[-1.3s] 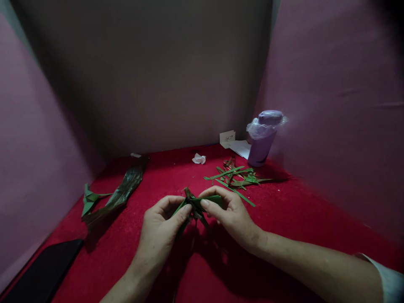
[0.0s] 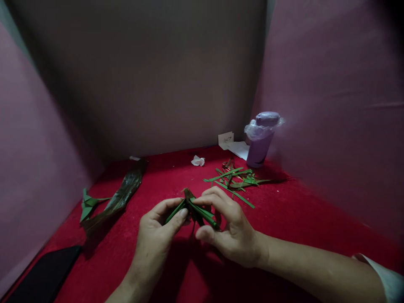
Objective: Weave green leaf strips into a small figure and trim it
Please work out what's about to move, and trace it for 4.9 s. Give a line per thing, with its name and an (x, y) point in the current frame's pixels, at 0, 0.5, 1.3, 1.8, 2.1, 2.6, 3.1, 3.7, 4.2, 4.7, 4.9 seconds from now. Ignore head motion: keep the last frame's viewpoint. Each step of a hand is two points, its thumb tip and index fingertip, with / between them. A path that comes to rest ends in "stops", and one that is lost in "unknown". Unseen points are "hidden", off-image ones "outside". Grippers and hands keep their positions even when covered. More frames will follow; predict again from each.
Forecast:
woven green leaf figure: (191, 207) (192, 206) (192, 198) (194, 194) (191, 200) (184, 199) (186, 200) (183, 200) (179, 198) (182, 199) (182, 199)
left hand: (189, 209)/(186, 202) (187, 210)/(184, 200) (187, 203)/(180, 192) (196, 205)/(192, 196) (196, 208)/(194, 202) (188, 205)/(188, 199) (190, 205)/(191, 199) (186, 203)/(188, 198) (183, 201)/(185, 197) (186, 204)/(188, 198) (187, 204)/(188, 198)
right hand: (197, 231)/(193, 206) (231, 216)/(195, 204) (208, 197)/(203, 199) (211, 192)/(208, 192) (206, 202)/(203, 202) (200, 209)/(197, 202) (198, 208)/(196, 211) (197, 208)/(194, 215) (204, 218)/(191, 210) (204, 222)/(187, 210) (204, 220)/(188, 207)

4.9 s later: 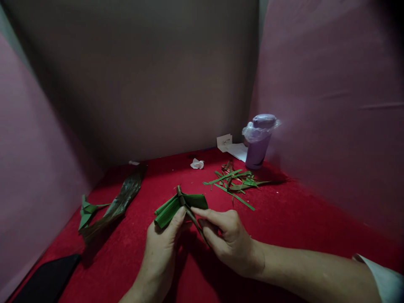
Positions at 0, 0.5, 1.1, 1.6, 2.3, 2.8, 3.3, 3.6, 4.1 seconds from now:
left hand: (186, 208)/(188, 203) (191, 213)/(191, 209) (193, 215)/(193, 212) (191, 214)/(191, 209) (191, 212)/(190, 206) (182, 208)/(183, 202) (182, 210)/(185, 204) (181, 211)/(187, 205) (189, 211)/(192, 207)
right hand: (204, 225)/(188, 212) (202, 216)/(195, 211) (201, 218)/(197, 216) (200, 219)/(198, 218) (203, 227)/(194, 219) (205, 227)/(196, 223) (215, 203)/(205, 199) (220, 195)/(206, 200) (206, 209)/(203, 196)

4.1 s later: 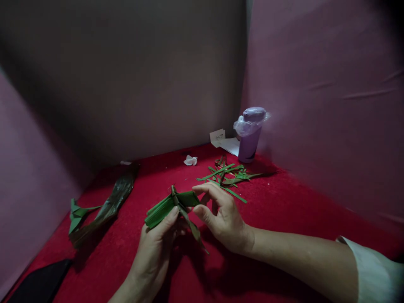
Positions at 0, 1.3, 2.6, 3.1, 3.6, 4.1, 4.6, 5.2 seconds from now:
woven green leaf figure: (175, 202) (188, 205) (175, 198) (167, 190) (171, 190) (175, 191) (189, 189) (192, 192)
left hand: (180, 208)/(183, 204) (184, 210)/(174, 197) (161, 198)/(164, 203) (153, 203)/(155, 200) (156, 203)/(158, 199) (160, 202)/(161, 197) (176, 204)/(173, 202) (179, 209)/(174, 203)
right hand: (195, 206)/(193, 193) (194, 198)/(196, 191) (209, 174)/(200, 179) (203, 183)/(196, 193) (196, 204)/(185, 196) (196, 201)/(190, 196) (200, 195)/(200, 201) (202, 197)/(199, 198)

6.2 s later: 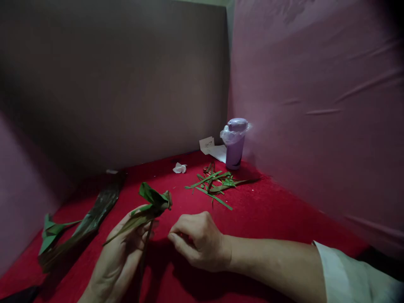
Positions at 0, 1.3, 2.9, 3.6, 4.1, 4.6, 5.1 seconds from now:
woven green leaf figure: (155, 203) (149, 206) (152, 204) (153, 204) (143, 204) (143, 208) (144, 209)
wooden toothpick: hidden hidden hidden (185, 175) (178, 190) (165, 221) (169, 222)
left hand: (144, 220)/(146, 209) (142, 224)/(141, 212) (143, 221)/(142, 203) (144, 221)/(143, 205) (138, 224)/(136, 218) (143, 225)/(140, 207) (144, 225)/(140, 211)
right hand: (172, 237)/(171, 240) (181, 214)/(181, 222) (208, 170)/(209, 165) unknown

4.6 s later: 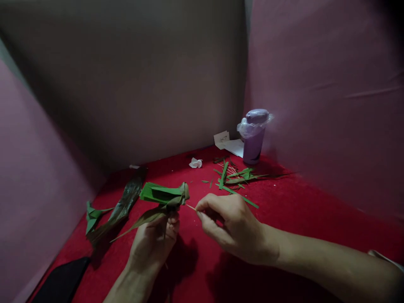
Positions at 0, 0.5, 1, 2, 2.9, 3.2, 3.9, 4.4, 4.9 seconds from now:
woven green leaf figure: (167, 197) (168, 198) (172, 200) (190, 220) (187, 217) stops
wooden toothpick: (193, 208) (195, 209) (198, 209) (200, 215) (198, 219) stops
left hand: (168, 212)/(165, 196) (169, 213)/(164, 199) (171, 212)/(166, 192) (182, 216)/(185, 215) (192, 224)/(183, 218) (191, 221)/(182, 215) (193, 223)/(184, 216) stops
right hand: (204, 214)/(202, 221) (204, 215)/(200, 219) (205, 213)/(200, 216) (207, 218)/(204, 222) stops

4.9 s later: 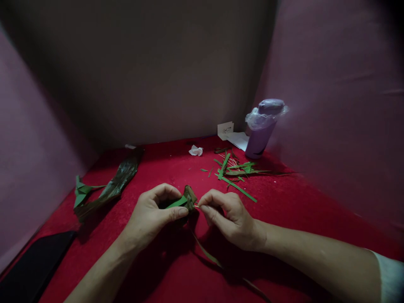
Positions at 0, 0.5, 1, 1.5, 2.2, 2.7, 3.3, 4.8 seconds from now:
woven green leaf figure: (185, 201) (184, 199) (182, 198) (181, 197) (193, 192) (191, 186) (190, 189) (191, 194)
wooden toothpick: (198, 207) (199, 203) (198, 202) (194, 201) (213, 182) (207, 189) hidden hidden
yellow-handled scissors: hidden hidden hidden hidden hidden hidden (91, 245) (110, 225)
left hand: (190, 209)/(180, 201) (190, 206)/(180, 198) (189, 204)/(179, 198) (187, 203)/(177, 191) (183, 203)/(183, 184) (177, 198)/(185, 187) (175, 197)/(186, 193) (116, 226)/(117, 231)
right hand: (204, 208)/(201, 213) (203, 204)/(202, 211) (204, 204)/(203, 210) (198, 201)/(200, 207) (224, 186)/(219, 186) (216, 187)/(214, 191) (206, 180)/(205, 183) (205, 186)/(208, 194)

